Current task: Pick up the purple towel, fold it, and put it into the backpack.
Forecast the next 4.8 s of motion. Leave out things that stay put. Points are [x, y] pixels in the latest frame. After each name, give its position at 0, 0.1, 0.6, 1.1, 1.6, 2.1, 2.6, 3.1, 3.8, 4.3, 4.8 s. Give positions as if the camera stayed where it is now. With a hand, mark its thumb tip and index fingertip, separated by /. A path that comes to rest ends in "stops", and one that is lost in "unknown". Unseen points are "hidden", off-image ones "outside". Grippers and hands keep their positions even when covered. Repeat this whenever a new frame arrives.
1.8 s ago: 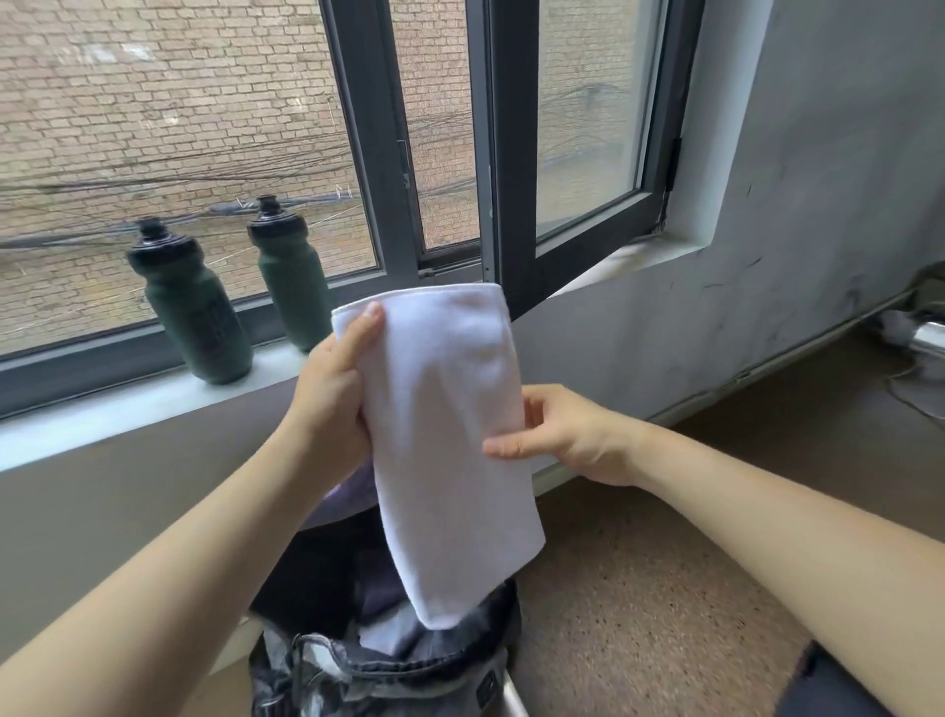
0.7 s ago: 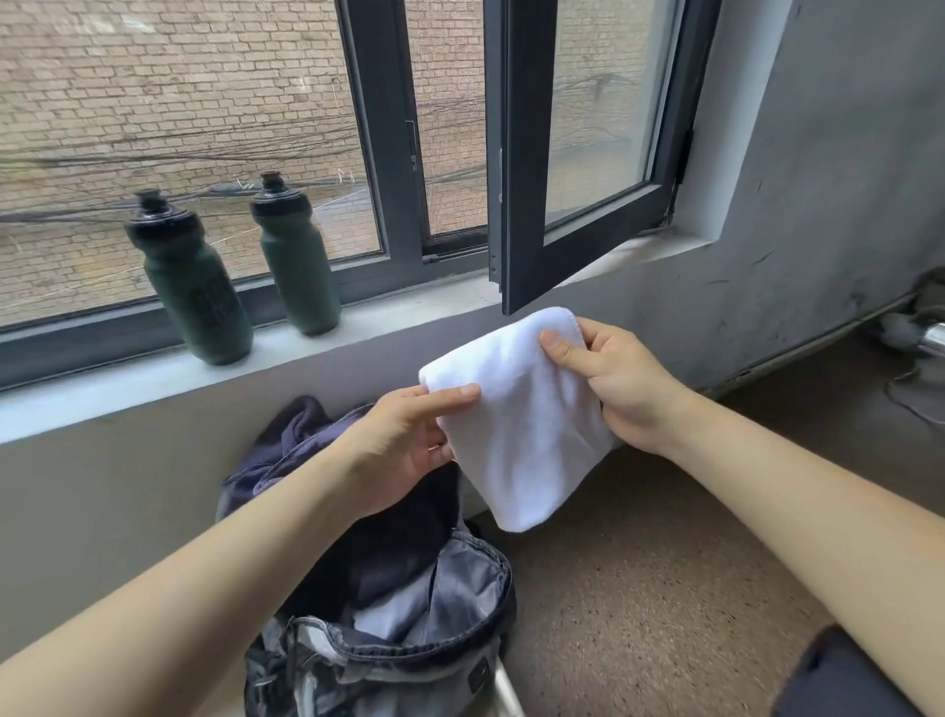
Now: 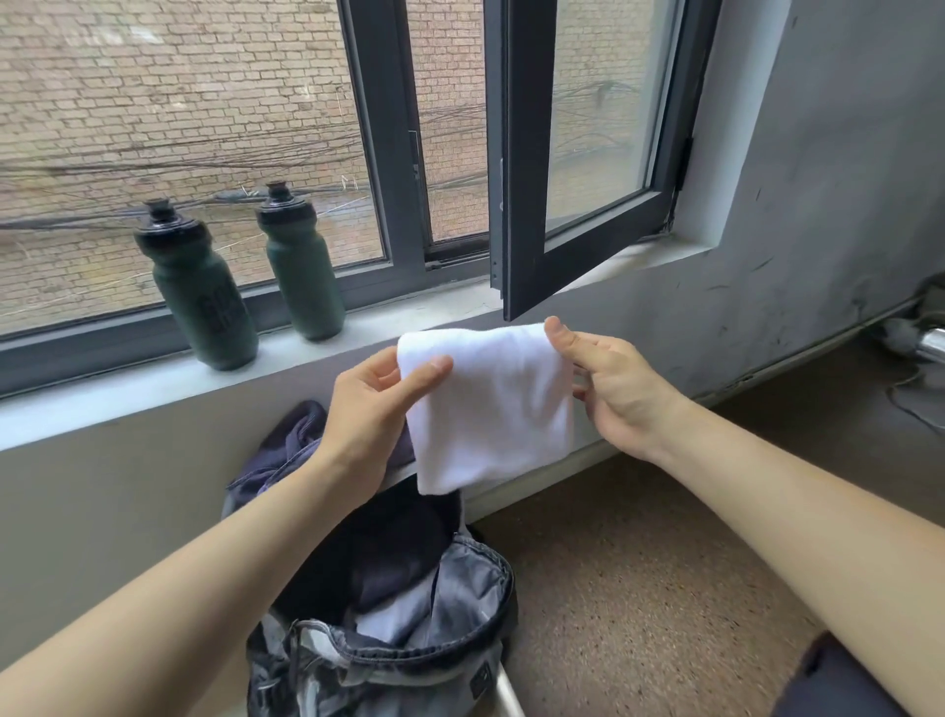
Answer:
white towel: [490, 405] [488, 403] [491, 419] [479, 404] [483, 386] [479, 371] [473, 407] [442, 481] [403, 512] [350, 544] [417, 556]
gray backpack: [381, 599] [381, 599] [381, 599] [381, 599] [381, 599] [381, 599] [381, 599] [381, 599] [381, 599] [357, 616] [350, 620]
left hand: [450, 364]/[450, 360] [456, 383]/[450, 355] [434, 350]/[463, 369] [411, 334]/[464, 354] [457, 402]/[451, 363] [438, 381]/[412, 323] [391, 425]/[415, 399] [459, 471]/[487, 478] [453, 526]/[442, 486] [373, 544]/[349, 512] [391, 574]/[418, 526]
right hand: [540, 318]/[529, 356] [536, 333]/[524, 350] [527, 355]/[511, 362] [539, 345]/[520, 340] [524, 378]/[509, 333] [533, 361]/[515, 339] [535, 383]/[501, 359] [501, 429]/[466, 417] [466, 499]/[441, 465] [497, 600]/[473, 528] [492, 599]/[469, 608]

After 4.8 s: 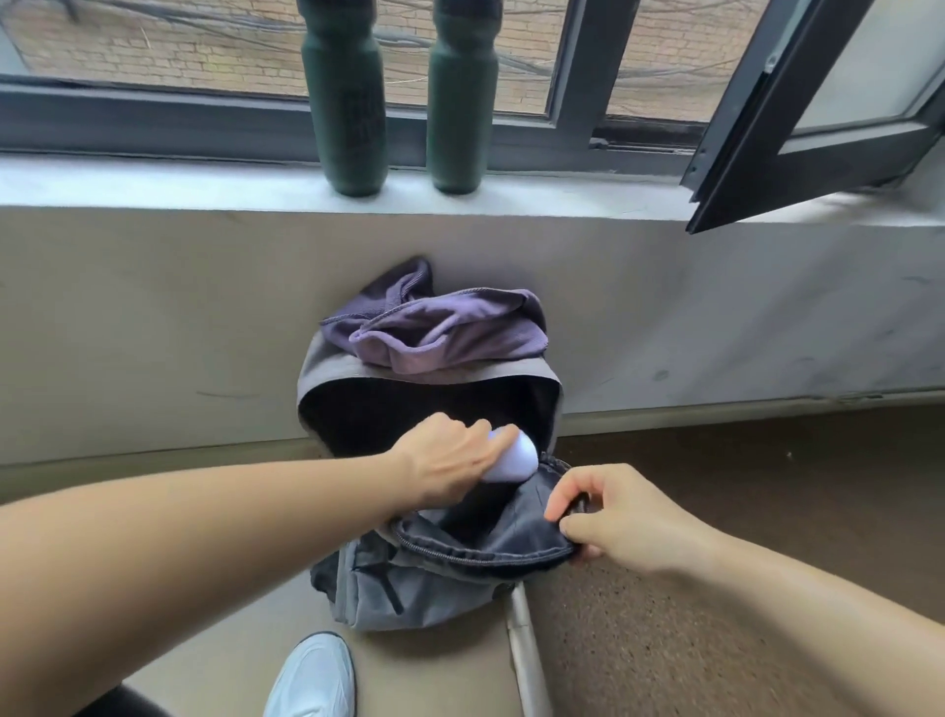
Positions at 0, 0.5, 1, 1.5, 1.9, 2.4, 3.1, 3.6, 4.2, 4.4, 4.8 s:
white towel: [505, 457] [498, 468] [490, 471] [490, 467] [495, 491] [480, 490] stops
purple towel: [436, 324] [436, 324] [436, 324] [436, 324] [436, 324] [436, 324] [497, 320] [669, 188] [776, 356] [793, 336] [822, 361]
gray backpack: [436, 495] [442, 480] [449, 475] [458, 485] [461, 474] [469, 485] [514, 487] stops
left hand: [462, 462]/[499, 427] [474, 501]/[510, 498] [472, 511]/[501, 500] [501, 472]/[539, 436] [481, 503]/[514, 478] [489, 451]/[513, 450] [405, 308]/[417, 302] [538, 168]/[568, 172] [563, 277]/[568, 288] [576, 322]/[565, 342] [535, 310]/[548, 329]
right hand: [582, 529]/[556, 529] [581, 534]/[569, 533] [589, 536]/[560, 516] [603, 524]/[569, 502] [595, 542]/[559, 513] [575, 524]/[559, 494] [567, 448]/[556, 419] [578, 322]/[550, 364] [639, 296]/[637, 289] [689, 268]/[685, 242] [780, 235]/[791, 239]

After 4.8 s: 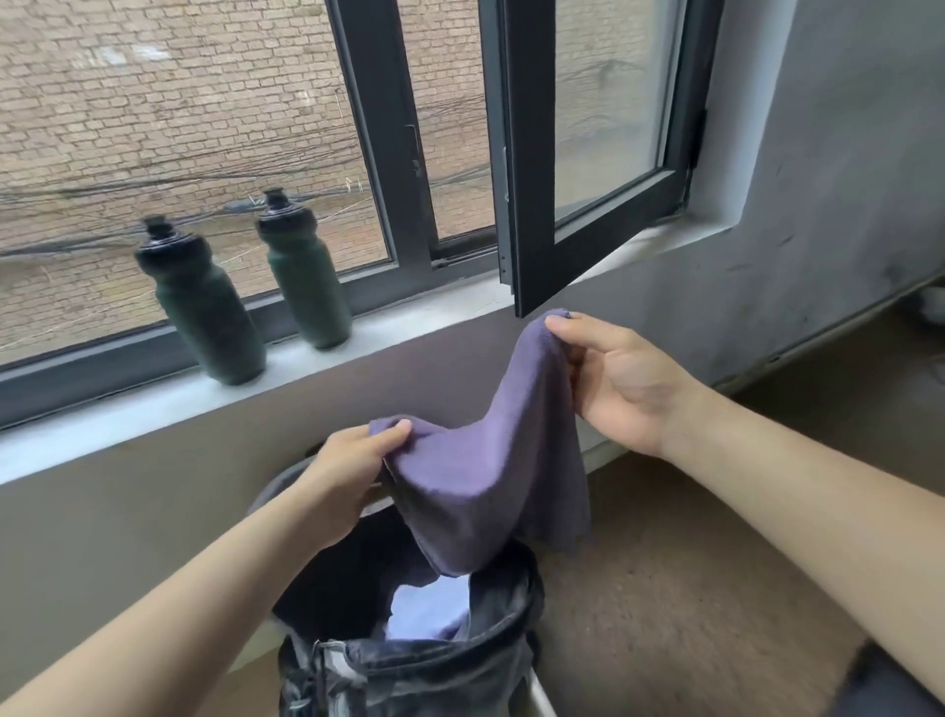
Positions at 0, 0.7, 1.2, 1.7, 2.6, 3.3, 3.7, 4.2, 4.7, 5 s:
purple towel: [495, 466] [460, 431] [467, 428] [487, 425] [491, 412] [508, 458] [509, 493] [509, 504] [496, 468] [494, 444]
left hand: [413, 428]/[430, 440] [307, 346]/[331, 356] [324, 372]/[308, 346] [331, 379]/[353, 374] [320, 348]/[331, 350] [435, 340]/[426, 355] [494, 385]/[492, 389] [516, 385]/[502, 405] [456, 474]/[479, 418] [429, 377]/[438, 385]
right hand: [544, 322]/[545, 327] [556, 330]/[563, 319] [582, 327]/[588, 296] [613, 321]/[608, 299] [628, 297]/[638, 305] [548, 334]/[552, 342] [507, 379]/[502, 377] [482, 413]/[488, 390] [504, 366]/[504, 354] [536, 334]/[540, 321]

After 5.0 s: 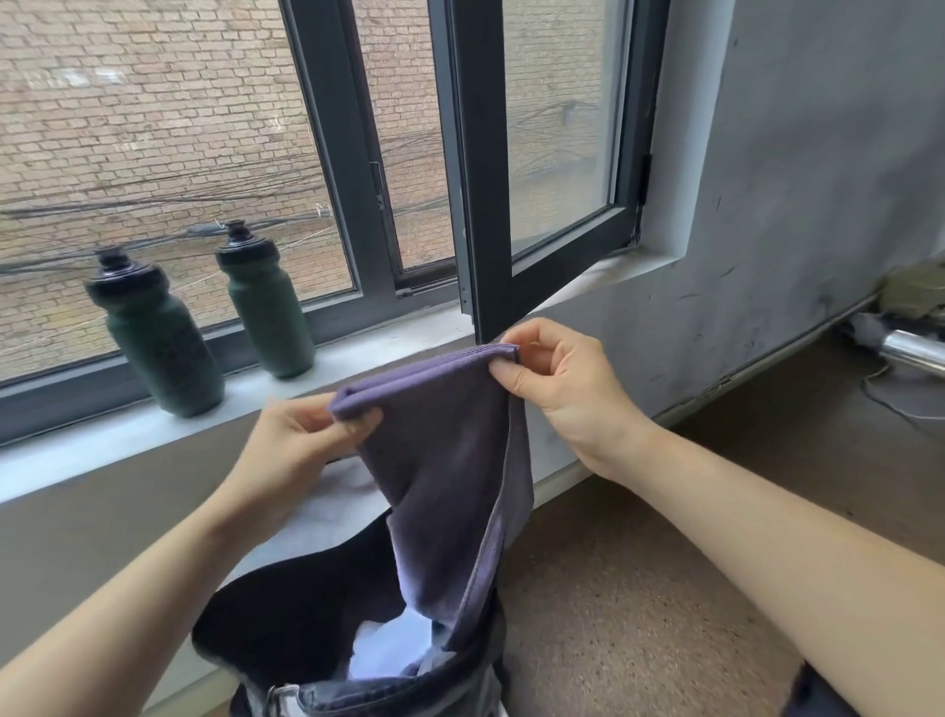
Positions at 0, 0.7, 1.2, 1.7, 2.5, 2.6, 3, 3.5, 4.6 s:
purple towel: [450, 473] [413, 476] [386, 480] [458, 460] [457, 455] [454, 448] [445, 440] [433, 433] [390, 537]
left hand: [386, 409]/[395, 416] [360, 343]/[383, 356] [290, 345]/[331, 348] [370, 396]/[414, 440] [380, 395]/[391, 407] [399, 415]/[400, 396] [420, 454]/[390, 394] [392, 452]/[387, 406] [419, 556]/[423, 521]
right hand: [490, 365]/[492, 354] [494, 346]/[490, 356] [433, 453]/[421, 465] [488, 372]/[466, 386] [503, 361]/[485, 388] [498, 363]/[477, 385] [490, 435]/[479, 388] [477, 433]/[460, 420] [487, 477]/[448, 513]

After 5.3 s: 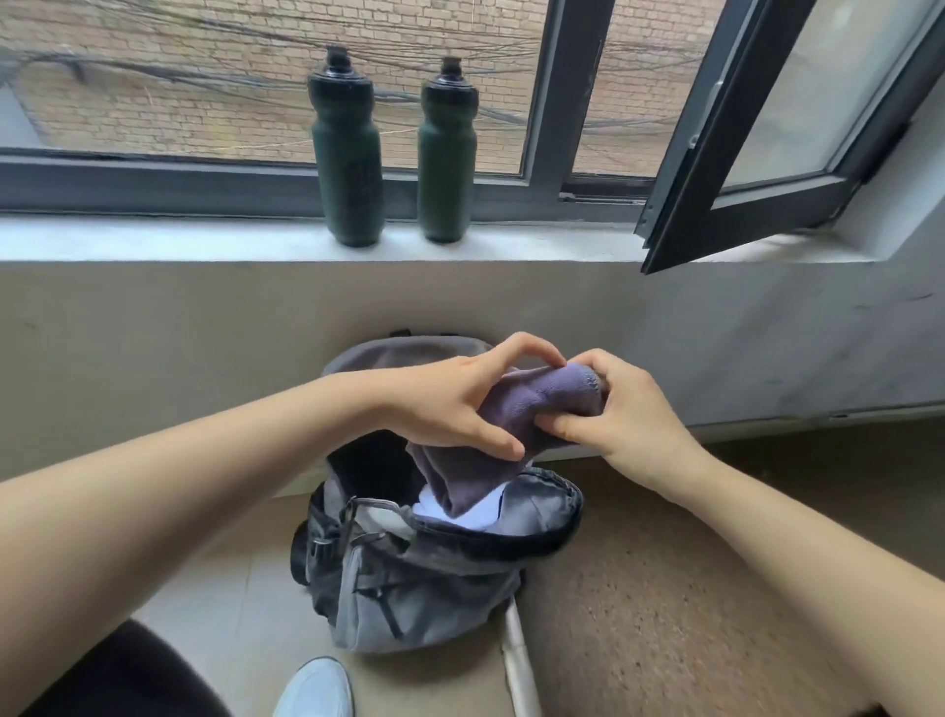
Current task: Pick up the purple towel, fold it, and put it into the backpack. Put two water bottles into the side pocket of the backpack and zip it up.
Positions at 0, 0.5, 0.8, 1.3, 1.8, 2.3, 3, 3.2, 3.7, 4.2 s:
purple towel: [509, 426] [446, 403] [467, 448] [482, 466] [449, 467] stops
gray backpack: [428, 510] [424, 493] [428, 489] [434, 484] [427, 501] [392, 448] [392, 448] [392, 448] [392, 448] [420, 483]
dark green water bottle: [347, 152] [347, 152] [347, 152] [347, 152] [347, 152] [347, 152] [304, 163] [280, 245] [243, 402] [279, 439]
left hand: [519, 448]/[557, 368] [438, 428]/[457, 422] [422, 468]/[472, 460] [442, 499]/[478, 497] [396, 410]/[416, 419] [332, 343]/[358, 340] [264, 312]/[275, 286] [268, 308]/[219, 228] [267, 419]/[249, 360] [305, 441]/[271, 406]
right hand: [540, 420]/[555, 385] [533, 557]/[508, 515] [517, 550]/[503, 507] [522, 542]/[514, 505] [518, 486]/[524, 471] [393, 289]/[416, 269] [258, 128]/[293, 113] [231, 222]/[246, 191] [310, 445]/[340, 417] [347, 489]/[362, 493]

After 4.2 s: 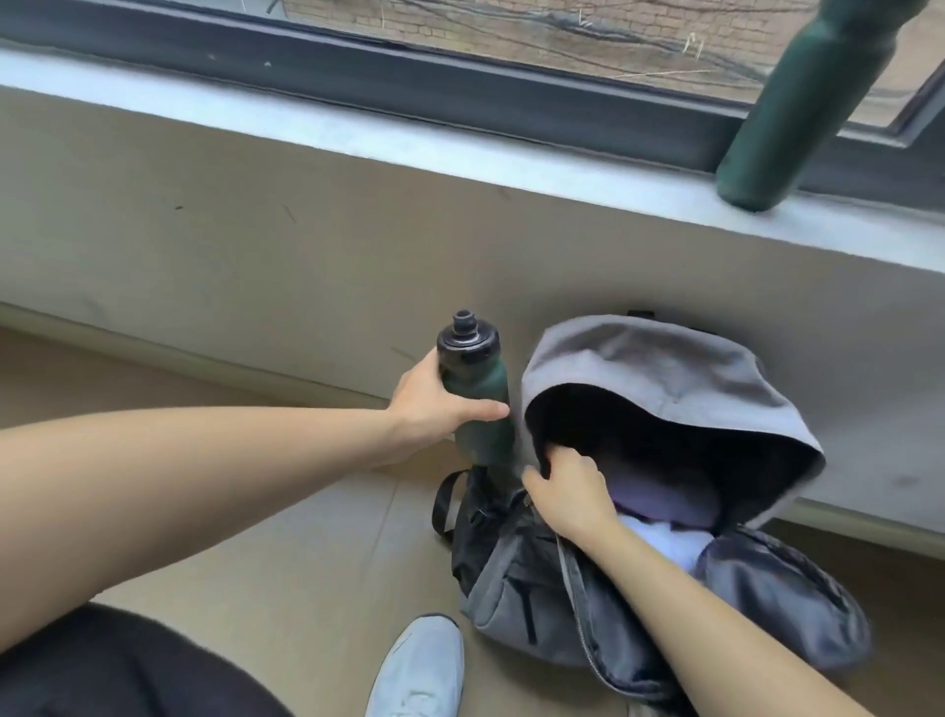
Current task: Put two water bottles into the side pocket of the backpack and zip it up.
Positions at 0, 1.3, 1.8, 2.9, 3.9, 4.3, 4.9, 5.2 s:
dark green water bottle: [475, 392] [507, 427] [520, 433] [515, 456] [511, 472] [506, 474] stops
left hand: [512, 407]/[477, 354] [526, 437]/[522, 437] [519, 485]/[509, 451] [463, 504]/[464, 506] [461, 498]/[458, 502] [464, 487]/[460, 498] [461, 471]/[455, 490] [466, 476]/[468, 476]
right hand: [527, 468]/[538, 477] [567, 468]/[577, 453] [487, 411]/[520, 354] [500, 448]/[527, 396] [497, 461]/[541, 446] [490, 473]/[531, 422] [480, 478]/[533, 448] [560, 453]/[603, 449]

